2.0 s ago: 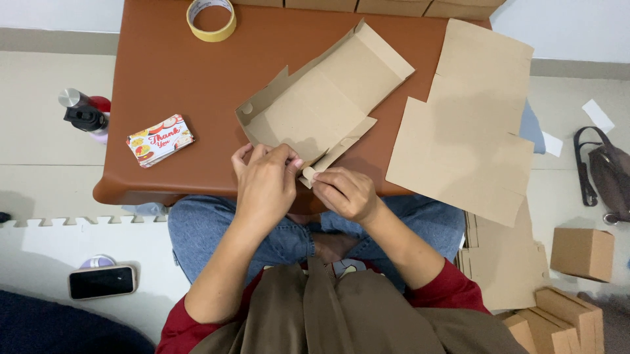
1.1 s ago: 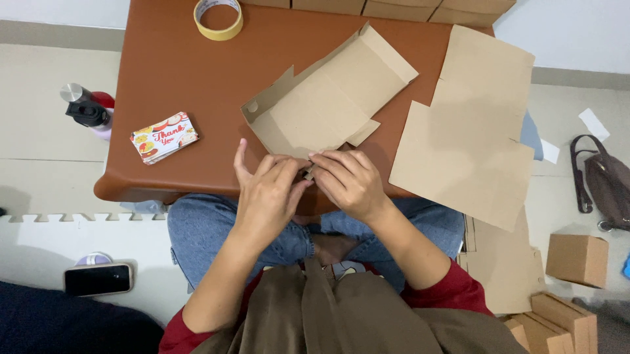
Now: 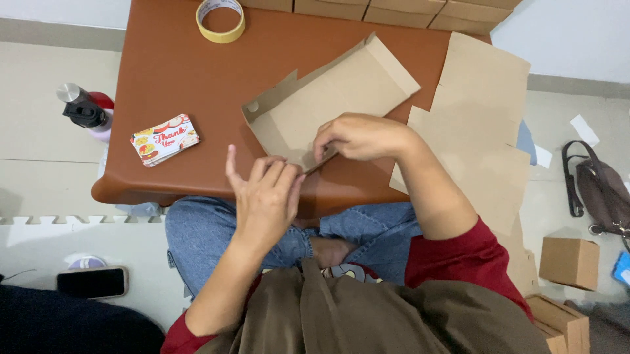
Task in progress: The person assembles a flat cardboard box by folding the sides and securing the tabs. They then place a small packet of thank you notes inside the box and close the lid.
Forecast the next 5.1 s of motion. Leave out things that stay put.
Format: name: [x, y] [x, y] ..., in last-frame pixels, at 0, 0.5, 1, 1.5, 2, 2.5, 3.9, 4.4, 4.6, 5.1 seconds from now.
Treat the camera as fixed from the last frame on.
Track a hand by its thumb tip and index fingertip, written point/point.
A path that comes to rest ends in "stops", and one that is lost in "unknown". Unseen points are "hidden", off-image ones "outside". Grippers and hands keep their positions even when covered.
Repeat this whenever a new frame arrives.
brown cardboard box with hinged lid: [328, 106] [314, 118] [319, 116] [314, 111] [315, 113] [312, 117] [310, 116] [320, 128] [318, 128] [299, 113]
left hand: [301, 177]/[297, 176] [304, 164]/[306, 161] [308, 179]/[305, 185] [308, 181]/[307, 186] [309, 179]/[308, 184] [307, 179]/[307, 182] [310, 179]/[301, 162] [308, 176]/[302, 163] [305, 171]/[299, 164] [297, 172]/[286, 158]
right hand: [332, 147]/[321, 162] [345, 165]/[341, 157] [334, 160]/[338, 157] [314, 166]/[316, 165] [312, 165]/[315, 166] [309, 163]/[316, 164] [317, 157]/[298, 158] [310, 153]/[294, 167] [310, 151]/[294, 164] [335, 139]/[330, 144]

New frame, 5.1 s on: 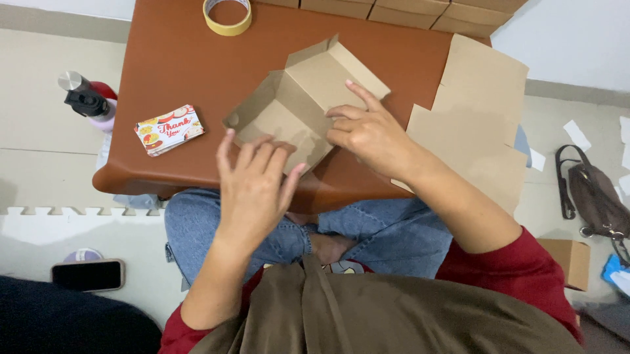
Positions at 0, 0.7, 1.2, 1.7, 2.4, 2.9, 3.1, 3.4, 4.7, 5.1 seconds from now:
brown cardboard box with hinged lid: [305, 108] [334, 108] [339, 111] stops
left hand: [303, 166]/[292, 151] [310, 152]/[320, 143] [313, 147]/[308, 147] [314, 146]/[312, 141] [348, 155]/[345, 157] [350, 155]/[345, 157] [350, 154]/[344, 152] [347, 154]/[345, 151] [342, 158]/[344, 147] [342, 160]/[344, 149]
right hand: [339, 135]/[334, 140] [346, 163]/[344, 161] [363, 155]/[354, 150] [375, 165]/[363, 166] [348, 176]/[349, 177] [349, 173]/[352, 180] [348, 174]/[352, 180] [349, 171]/[351, 176] [359, 161]/[358, 161] [366, 147]/[361, 140]

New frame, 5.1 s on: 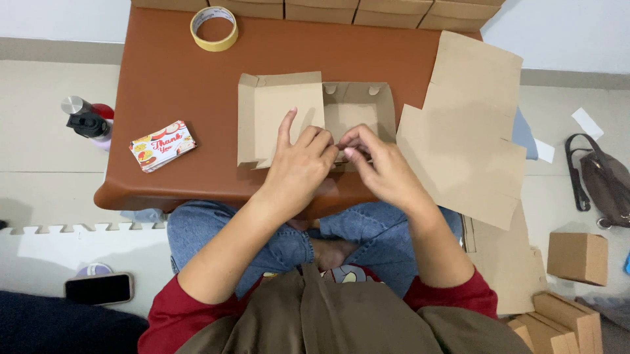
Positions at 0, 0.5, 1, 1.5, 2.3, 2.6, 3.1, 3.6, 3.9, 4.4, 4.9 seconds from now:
brown cardboard box with hinged lid: [318, 121] [314, 124] [315, 124] [313, 127] [321, 127] [322, 126] [321, 121] [319, 122] [319, 121] [316, 122] [330, 142]
left hand: [328, 165]/[329, 153] [331, 166]/[331, 154] [300, 194]/[299, 146] [257, 179]/[257, 178] [283, 179]/[277, 179] [287, 178]/[283, 178] [290, 192]/[286, 176] [286, 185]/[286, 185] [287, 185]/[281, 185] [287, 182]/[284, 181] [242, 170]/[281, 150]
right hand: [348, 151]/[343, 144] [342, 148]/[336, 154] [341, 164]/[342, 165] [334, 168]/[335, 148] [299, 191]/[297, 197] [297, 186]/[296, 194] [298, 176]/[301, 184] [302, 170]/[294, 167] [301, 174]/[288, 166] [299, 176]/[294, 180] [371, 192]/[373, 202]

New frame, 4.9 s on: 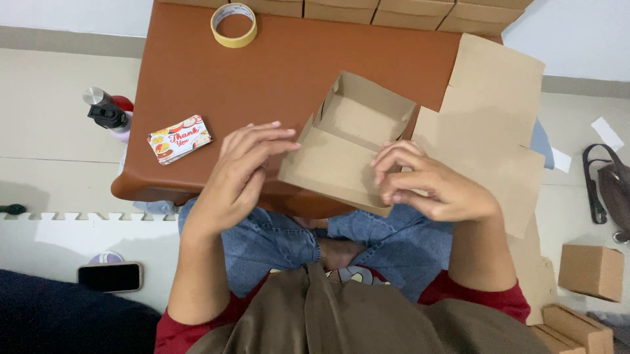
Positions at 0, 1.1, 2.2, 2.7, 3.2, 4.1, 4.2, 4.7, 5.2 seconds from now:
brown cardboard box with hinged lid: [346, 143] [371, 130] [363, 124] [357, 126] [355, 125] [351, 117] [350, 117] [359, 111] [341, 94]
left hand: [259, 167]/[298, 149] [376, 193]/[374, 196] [377, 190]/[379, 194] [373, 187]/[375, 190] [372, 188]/[377, 190] [379, 181]/[375, 178] [381, 177]/[376, 175] [307, 152]/[302, 154] [329, 164]/[336, 163]
right hand: [386, 194]/[387, 204] [394, 190]/[401, 184] [389, 181]/[386, 180] [386, 185]/[382, 184] [395, 183]/[384, 185] [390, 174]/[384, 176] [391, 171]/[389, 177] [447, 112]/[445, 113] [349, 171]/[348, 157]

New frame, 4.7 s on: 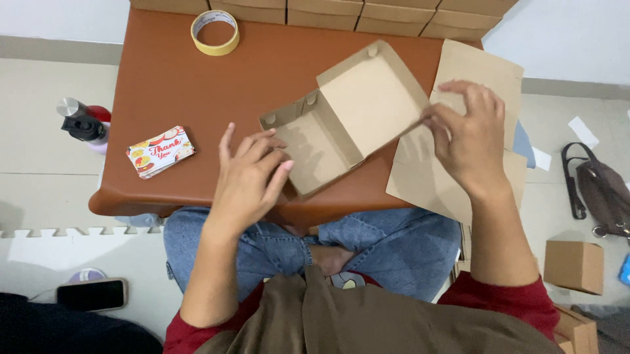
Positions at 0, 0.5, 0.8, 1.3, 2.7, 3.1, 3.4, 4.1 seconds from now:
brown cardboard box with hinged lid: [345, 118] [326, 102] stops
thank you card: [159, 151] [159, 151] [159, 151] [156, 153] [153, 151] [140, 162] [221, 170] [323, 134]
left hand: [292, 163]/[287, 164] [315, 173]/[322, 172] [297, 175]/[296, 158] [152, 169]/[144, 152] [154, 173]/[141, 149] [143, 180]/[130, 160] [200, 174]/[199, 160] [305, 124]/[310, 123]
right hand: [430, 118]/[429, 120] [336, 180]/[334, 166] [325, 184]/[336, 158] [175, 152]/[165, 147] [162, 140]/[169, 140] [168, 158]/[164, 158] [245, 182]/[242, 173] [338, 143]/[335, 143]

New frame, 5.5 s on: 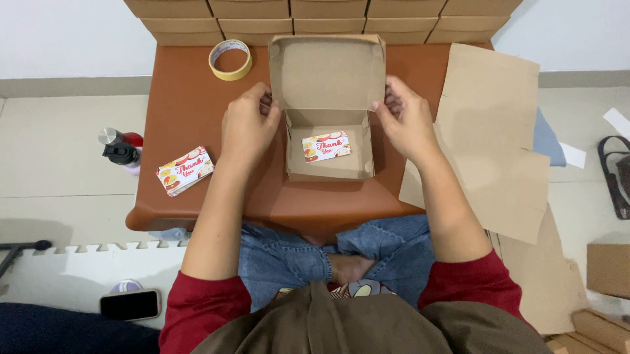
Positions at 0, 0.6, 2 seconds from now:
brown cardboard box with hinged lid: [328, 113] [328, 145] [371, 105]
left hand: [274, 107]/[273, 101] [280, 145]/[284, 119] [329, 143]/[328, 122]
right hand: [379, 104]/[375, 83] [382, 147]/[367, 115] [410, 150]/[413, 131]

